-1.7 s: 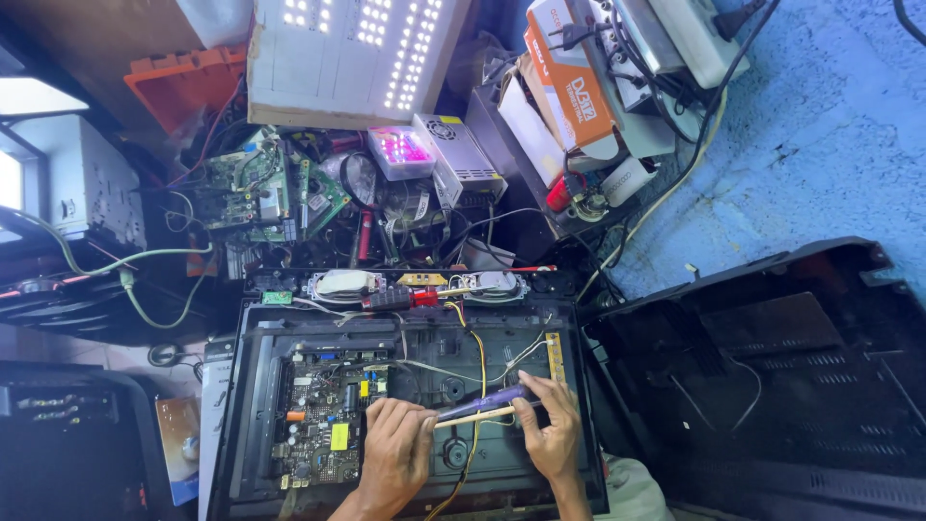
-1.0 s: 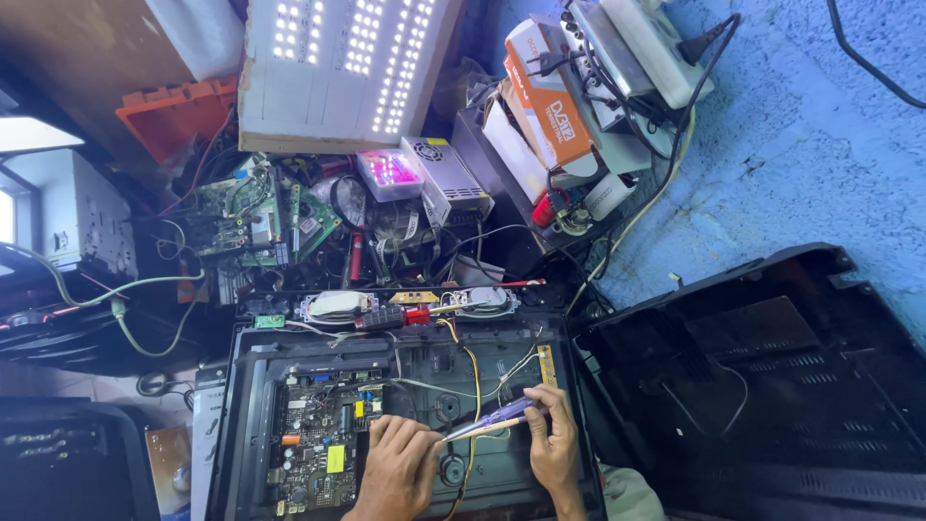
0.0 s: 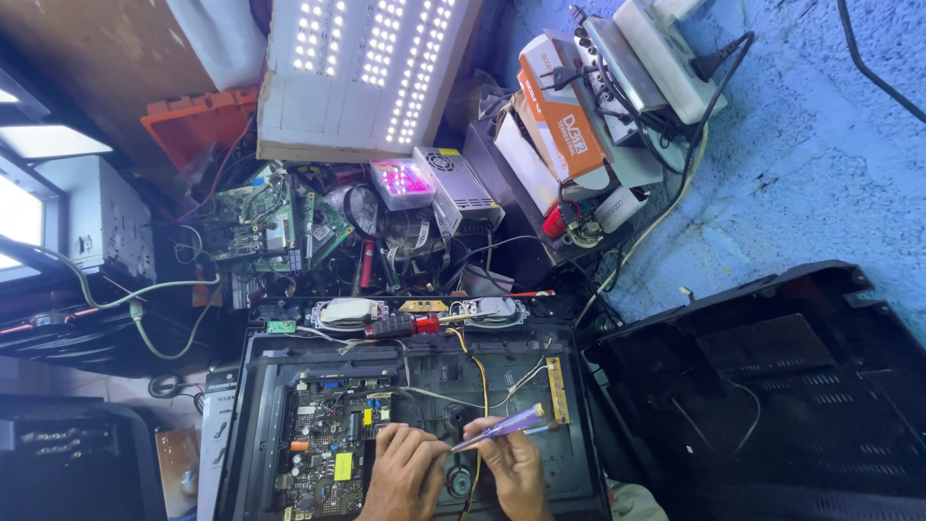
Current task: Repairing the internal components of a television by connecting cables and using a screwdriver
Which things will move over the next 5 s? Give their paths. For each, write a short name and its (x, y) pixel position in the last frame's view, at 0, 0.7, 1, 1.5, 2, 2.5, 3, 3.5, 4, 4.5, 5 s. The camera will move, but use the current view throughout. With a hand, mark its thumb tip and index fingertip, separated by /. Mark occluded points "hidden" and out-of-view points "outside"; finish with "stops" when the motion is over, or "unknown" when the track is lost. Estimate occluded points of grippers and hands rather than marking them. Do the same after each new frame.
purple screwdriver: (498, 430) (459, 446) (447, 437) (443, 414) (497, 447) (484, 417) (503, 423) stops
thin wooden-handled brush: (499, 439) (505, 437) (477, 445) (481, 440) (473, 449) (503, 440) (509, 434) (507, 444) (507, 448) (499, 442) (500, 440)
left hand: (445, 453)/(446, 454) (441, 455)/(437, 439) (418, 437)/(419, 430) (424, 435)/(420, 428) (481, 497)/(469, 484) (452, 447)/(460, 431) (461, 464)/(468, 457) (459, 468)/(459, 457) (450, 471)/(459, 454) (446, 471)/(448, 466) (444, 472)/(444, 458)
right hand: (481, 440)/(471, 429) (482, 448)/(468, 426) (477, 448)/(486, 446) (512, 421)/(505, 424) (474, 424)/(476, 415) (538, 429)/(540, 402) (527, 441)/(528, 419) (531, 448)/(526, 438) (531, 454)/(528, 432) (524, 448)/(521, 427) (519, 442)/(517, 424)

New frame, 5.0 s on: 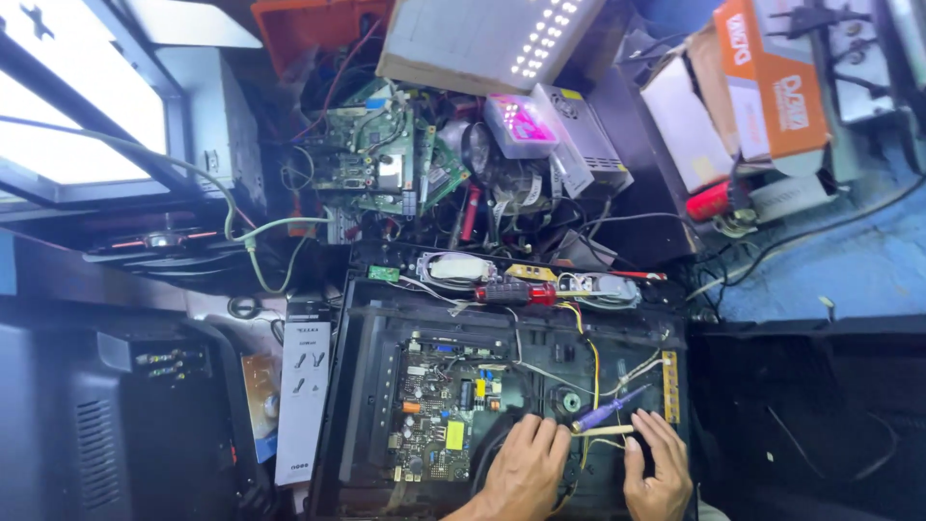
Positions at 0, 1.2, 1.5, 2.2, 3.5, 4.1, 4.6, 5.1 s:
thin wooden-handled brush: (612, 430) (597, 425) (602, 425) (569, 418) (529, 372) (499, 359) (463, 361) (458, 376)
left hand: (559, 456)/(559, 442) (559, 458)/(575, 438) (567, 457)/(573, 453) (546, 434)/(550, 436) (485, 374)/(496, 374) (460, 376)/(465, 383) (396, 386)/(408, 392) (475, 409)/(486, 400)
right hand: (634, 436)/(633, 417) (656, 453)/(658, 430) (641, 437)/(645, 421) (646, 445)/(641, 434) (606, 415)/(604, 398) (569, 401)/(557, 382) (538, 404)/(530, 403) (646, 368)/(631, 380)

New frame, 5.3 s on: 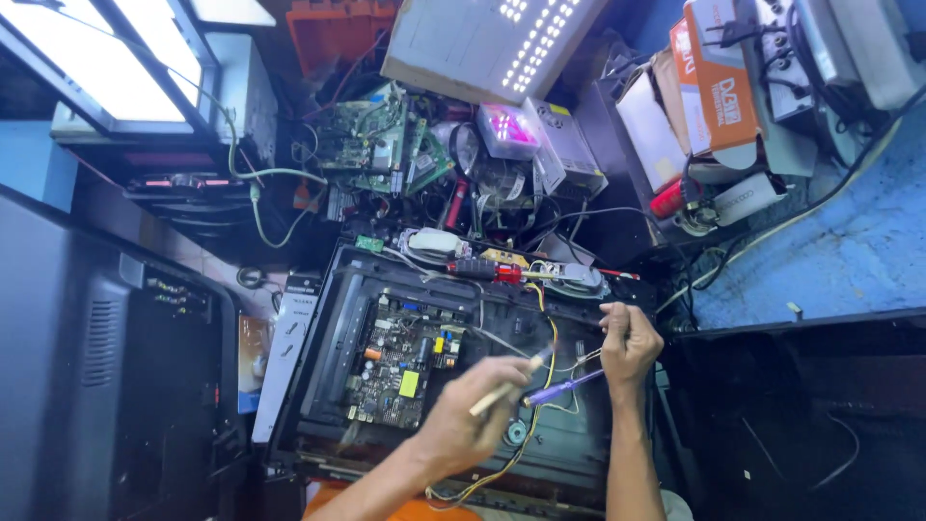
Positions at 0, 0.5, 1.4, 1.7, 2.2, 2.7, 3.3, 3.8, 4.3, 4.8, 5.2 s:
thin wooden-handled brush: (509, 385) (516, 339) (529, 378) stops
left hand: (514, 396)/(529, 387) (514, 341)/(520, 336) (500, 383)/(499, 371) (444, 370)/(448, 366) (514, 416)/(520, 411) (395, 357)/(395, 347) (330, 327)/(337, 322) (335, 307)/(339, 309) (345, 292)/(348, 291) stops
right hand: (622, 305)/(603, 310) (631, 310)/(616, 309) (619, 306)/(613, 313) (614, 304)/(612, 313) (612, 303)/(610, 311) (605, 301)/(608, 307) (604, 301)/(607, 307) (603, 301)/(605, 308) (492, 291)/(490, 284) (433, 288)/(428, 285) (461, 291)/(453, 291)

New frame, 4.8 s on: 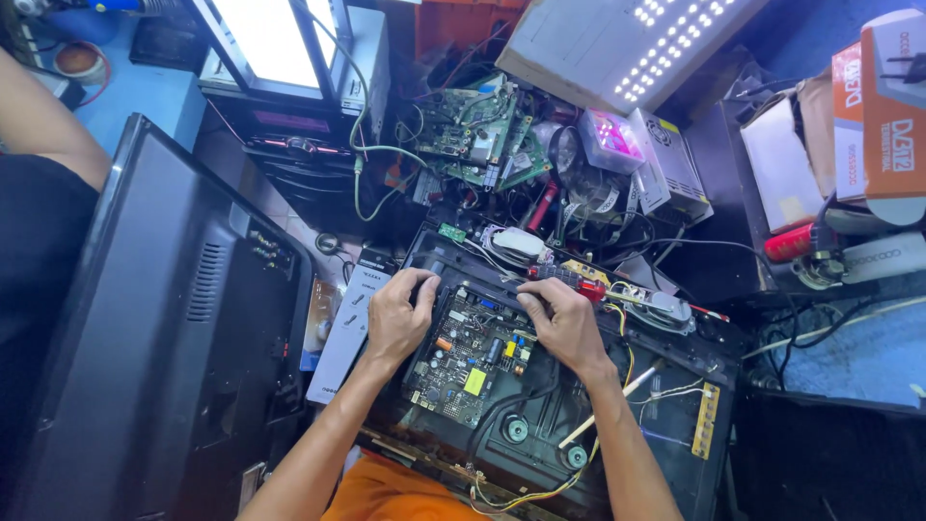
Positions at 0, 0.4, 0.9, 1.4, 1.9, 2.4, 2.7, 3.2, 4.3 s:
left hand: (434, 277)/(436, 281) (436, 278)/(438, 281) (444, 285)/(445, 280) (446, 290)/(453, 280) (446, 292)/(454, 281) (444, 290)/(453, 280) (440, 287)/(450, 279) (447, 271)/(451, 271) (456, 254)/(447, 263)
right hand: (519, 294)/(514, 290) (548, 303)/(539, 301) (543, 325)/(535, 315) (543, 323)/(533, 313) (545, 323)/(535, 314) (548, 321)/(533, 311) (567, 301)/(553, 296) (579, 292)/(583, 279) (583, 291)/(584, 269)

